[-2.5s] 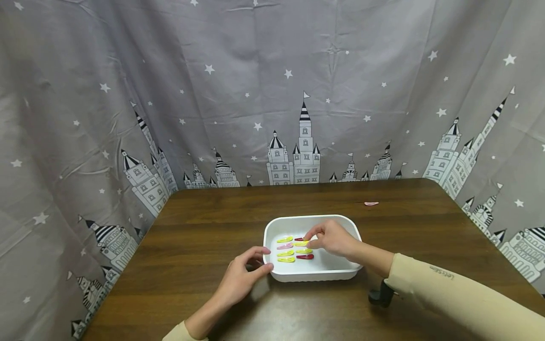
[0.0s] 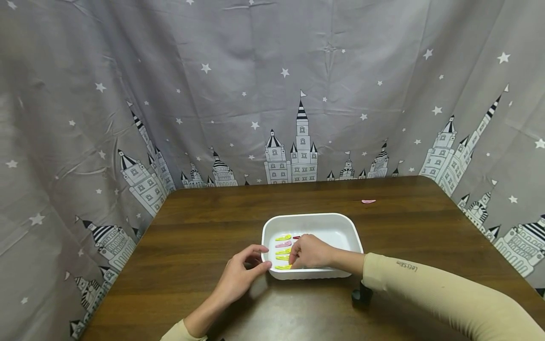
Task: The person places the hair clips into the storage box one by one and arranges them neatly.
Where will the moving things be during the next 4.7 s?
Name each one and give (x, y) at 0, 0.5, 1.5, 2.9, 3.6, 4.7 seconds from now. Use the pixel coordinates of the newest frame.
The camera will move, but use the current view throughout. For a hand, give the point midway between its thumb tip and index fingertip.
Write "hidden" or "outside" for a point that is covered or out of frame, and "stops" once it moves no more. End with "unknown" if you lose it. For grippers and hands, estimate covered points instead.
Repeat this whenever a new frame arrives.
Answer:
right hand: (281, 266) (281, 266) (276, 267) (277, 264) (282, 248) (332, 194)

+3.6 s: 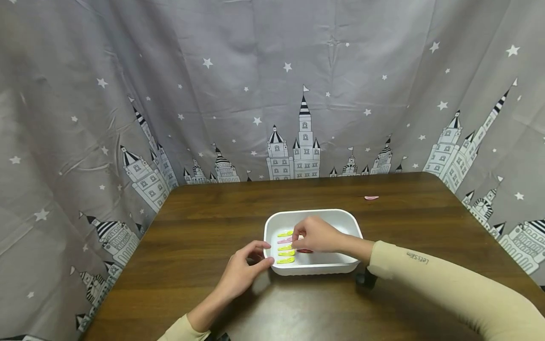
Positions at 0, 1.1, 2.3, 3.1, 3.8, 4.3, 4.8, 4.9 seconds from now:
right hand: (284, 245) (335, 191) (355, 194) (355, 198) (364, 199) stops

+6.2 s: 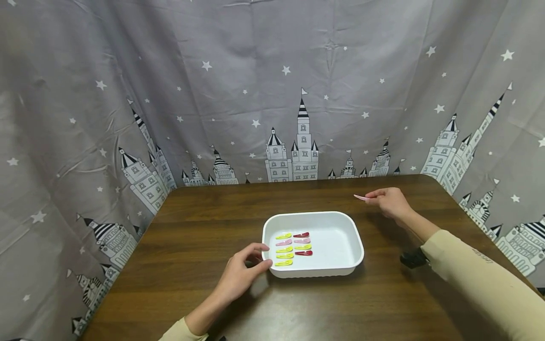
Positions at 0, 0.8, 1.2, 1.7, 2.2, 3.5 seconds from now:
pink hair clip: (361, 198) (342, 204) (334, 212) (323, 226) (310, 235) (303, 257)
right hand: (355, 199) (337, 206) (328, 214) (315, 228) (305, 235) (298, 256)

